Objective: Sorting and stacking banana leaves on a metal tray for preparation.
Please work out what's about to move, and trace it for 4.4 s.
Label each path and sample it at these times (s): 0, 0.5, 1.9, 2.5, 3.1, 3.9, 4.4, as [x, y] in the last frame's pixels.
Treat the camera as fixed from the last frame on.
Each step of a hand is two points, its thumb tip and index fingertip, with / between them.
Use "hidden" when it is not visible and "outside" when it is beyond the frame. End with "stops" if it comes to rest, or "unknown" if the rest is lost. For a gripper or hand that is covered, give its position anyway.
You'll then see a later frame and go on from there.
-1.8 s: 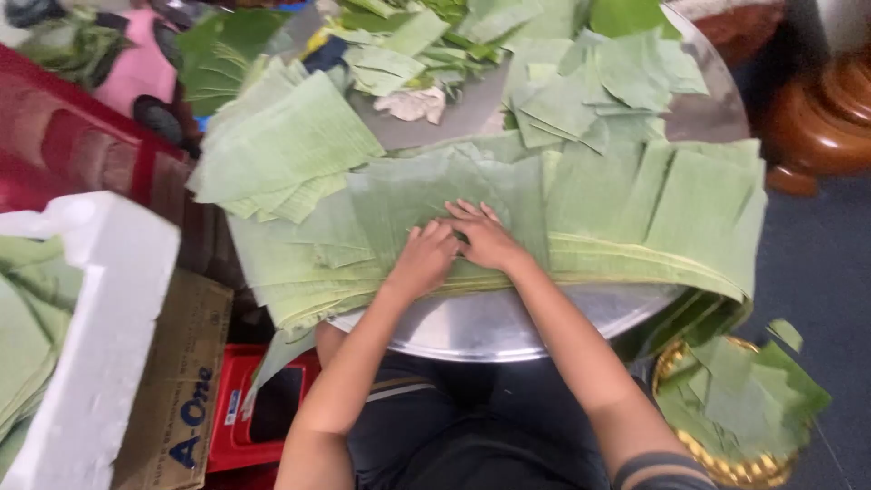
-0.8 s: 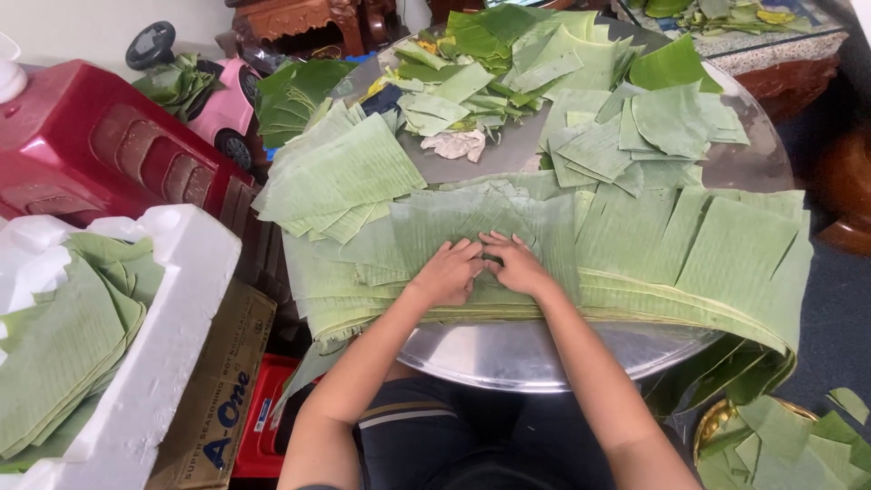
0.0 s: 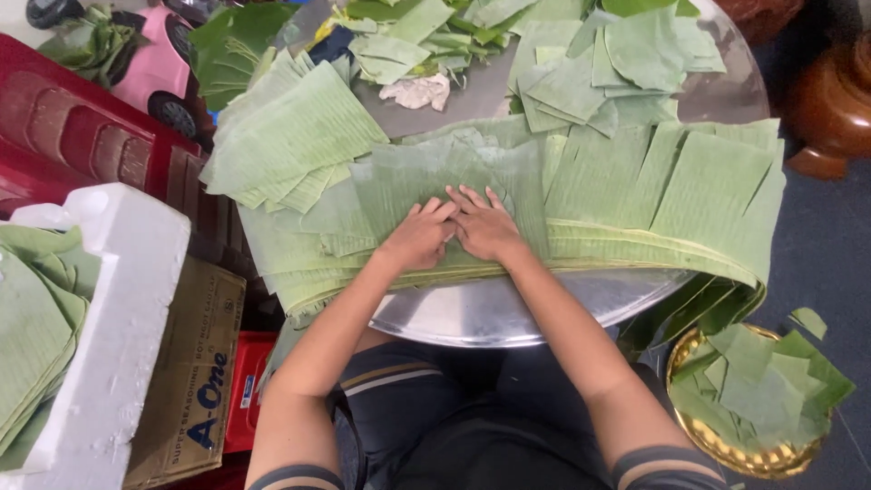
rounded banana leaf piece: [456, 174] [458, 175] [462, 176] [463, 186] [620, 59] [621, 67] [621, 67]
left hand: [437, 248]/[445, 240] [431, 252]/[438, 247] [435, 244]/[439, 246] [427, 371]/[429, 378] [466, 372]/[470, 354] [375, 230]/[350, 212] [369, 235]/[364, 230]
right hand: [454, 225]/[445, 209] [452, 226]/[443, 215] [449, 223]/[435, 208] [473, 191]/[500, 140] [591, 84]/[615, 75] [492, 189]/[503, 173] [516, 169]/[530, 146]

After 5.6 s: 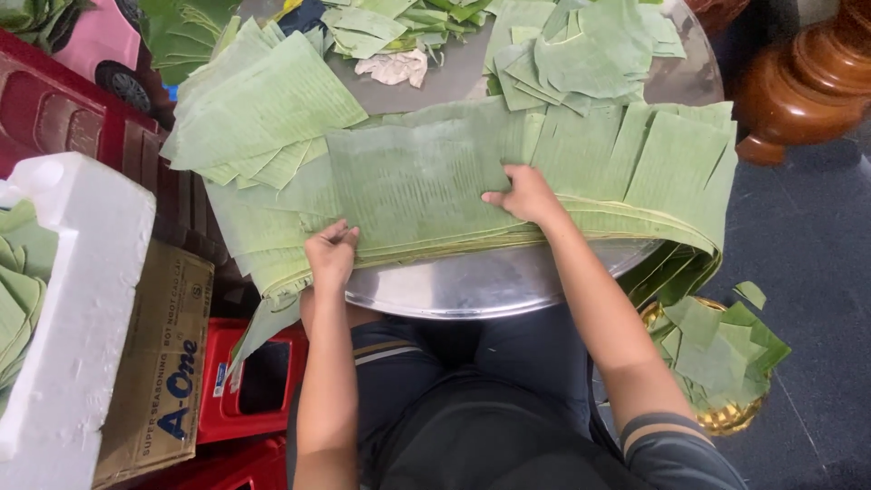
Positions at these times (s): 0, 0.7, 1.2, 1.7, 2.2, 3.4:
wide rectangular banana leaf sheet: [426, 177] [425, 185] [251, 60] [262, 96] [269, 99] [269, 99]
left hand: [359, 229]/[346, 222] [349, 222]/[350, 228] [216, 106]/[188, 118] [253, 180]/[266, 166] [222, 202]/[237, 199] [352, 243]/[355, 246]
right hand: [484, 198]/[491, 182] [492, 207]/[496, 189] [516, 218]/[513, 202] [516, 262]/[511, 253] [495, 261]/[492, 252] [362, 244]/[369, 244]

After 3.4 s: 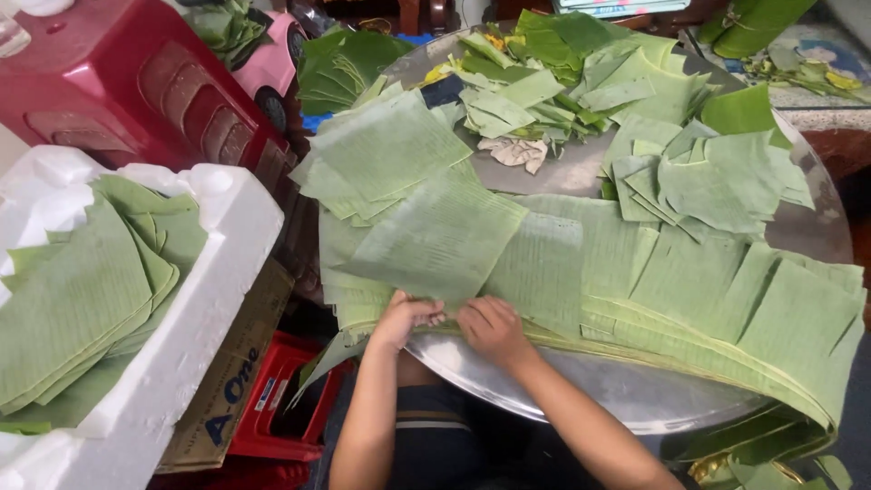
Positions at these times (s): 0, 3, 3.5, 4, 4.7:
squarish banana leaf sheet: [435, 242] [412, 72] [396, 138] [387, 149] [387, 149]
tapered banana leaf sheet: [533, 269] [533, 269] [533, 269] [533, 269] [513, 279]
left hand: [443, 307]/[444, 310] [387, 117]/[386, 99] [405, 162]/[394, 163] [470, 210]/[453, 198] [482, 294]/[471, 256]

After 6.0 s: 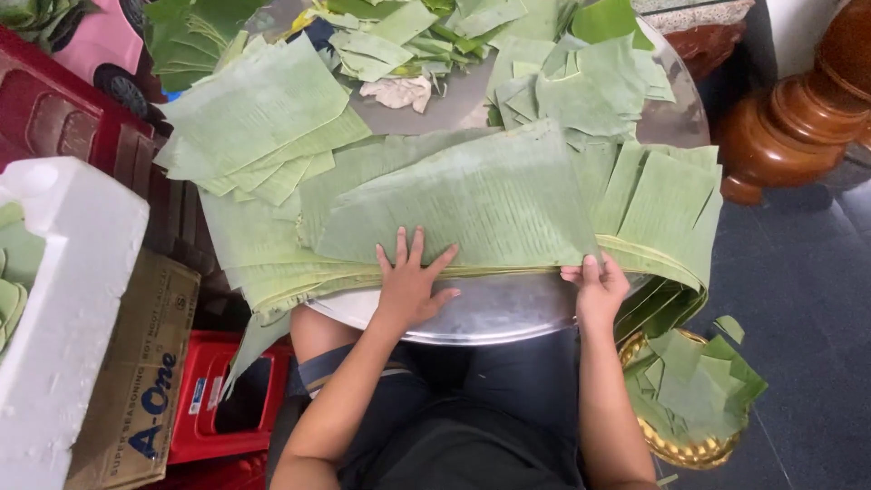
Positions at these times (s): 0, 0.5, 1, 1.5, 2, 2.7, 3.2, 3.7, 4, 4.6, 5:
tapered banana leaf sheet: [470, 207] [471, 205] [473, 203] [494, 195] [471, 175] [583, 238] [636, 340] [426, 178] [391, 205] [376, 195] [380, 197]
left hand: [458, 291]/[455, 247] [447, 290]/[447, 249] [439, 290]/[442, 251] [439, 290]/[440, 252] [445, 280]/[432, 232] [431, 211]/[419, 178] [434, 222]/[428, 178] [223, 194]/[232, 173] [288, 189]/[280, 170] [454, 204]/[462, 186] [448, 200]/[462, 189]
right hand: [592, 258]/[591, 247] [592, 258]/[593, 248] [594, 253]/[593, 244] [585, 252]/[584, 239] [584, 203]/[575, 191] [636, 319]/[635, 315] [711, 377]/[705, 368] [548, 151]/[553, 139] [482, 188]/[479, 177] [480, 199]/[479, 196] [477, 195]/[479, 192]

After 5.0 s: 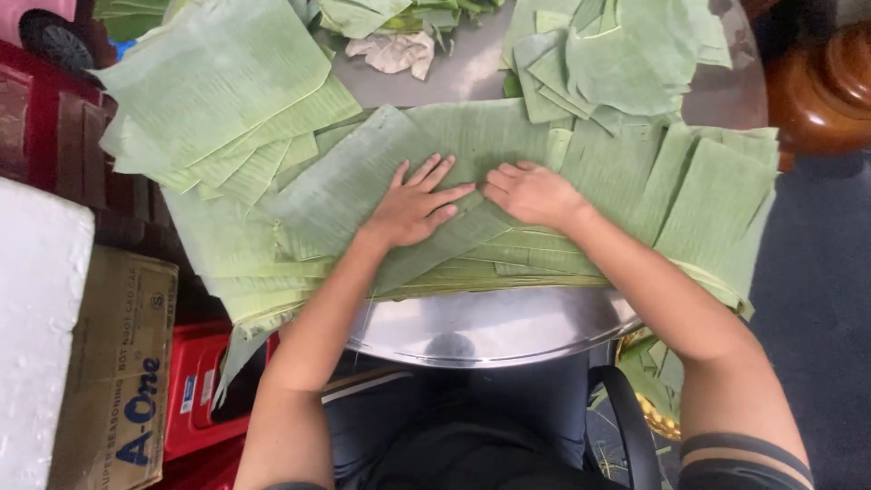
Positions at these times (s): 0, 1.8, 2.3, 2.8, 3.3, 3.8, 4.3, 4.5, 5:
tapered banana leaf sheet: [374, 197] [178, 52] [164, 40] [222, 103] [211, 65] [211, 65] hidden hidden hidden
angular banana leaf offcut: hidden [419, 223] [419, 223] [419, 223] [407, 213] [619, 46] [525, 51] stops
left hand: [456, 206]/[473, 189] outside [258, 82]/[256, 79] [305, 123]/[303, 121] [269, 134]/[233, 110] [122, 146]/[124, 167] [138, 180]/[149, 177] [170, 205]/[168, 173] [204, 165]/[169, 143]

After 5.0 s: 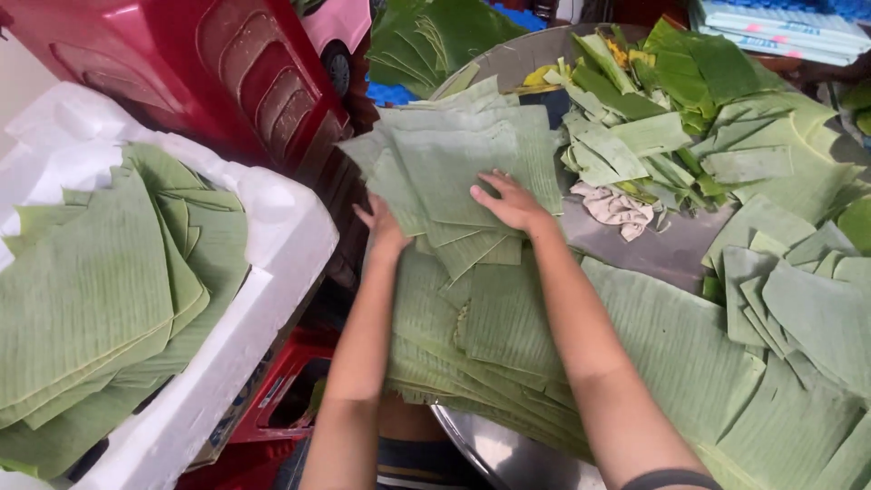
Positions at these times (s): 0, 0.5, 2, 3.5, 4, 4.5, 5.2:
stack of cut banana leaves: [456, 177] [485, 126] [103, 242] [156, 253] stops
small rectangular banana leaf sheet: hidden [436, 191] [436, 191] [305, 55] [125, 218] [125, 218] hidden
left hand: [411, 215]/[395, 186] [465, 156]/[449, 149] outside [400, 414]/[408, 406] [396, 399]/[401, 401] [464, 397]/[454, 397] [464, 318]/[465, 308]
right hand: [467, 184]/[480, 175] [514, 165]/[521, 165] [72, 311]/[24, 215] [308, 147]/[260, 128] [364, 397]/[345, 374] outside [711, 432]/[709, 429]

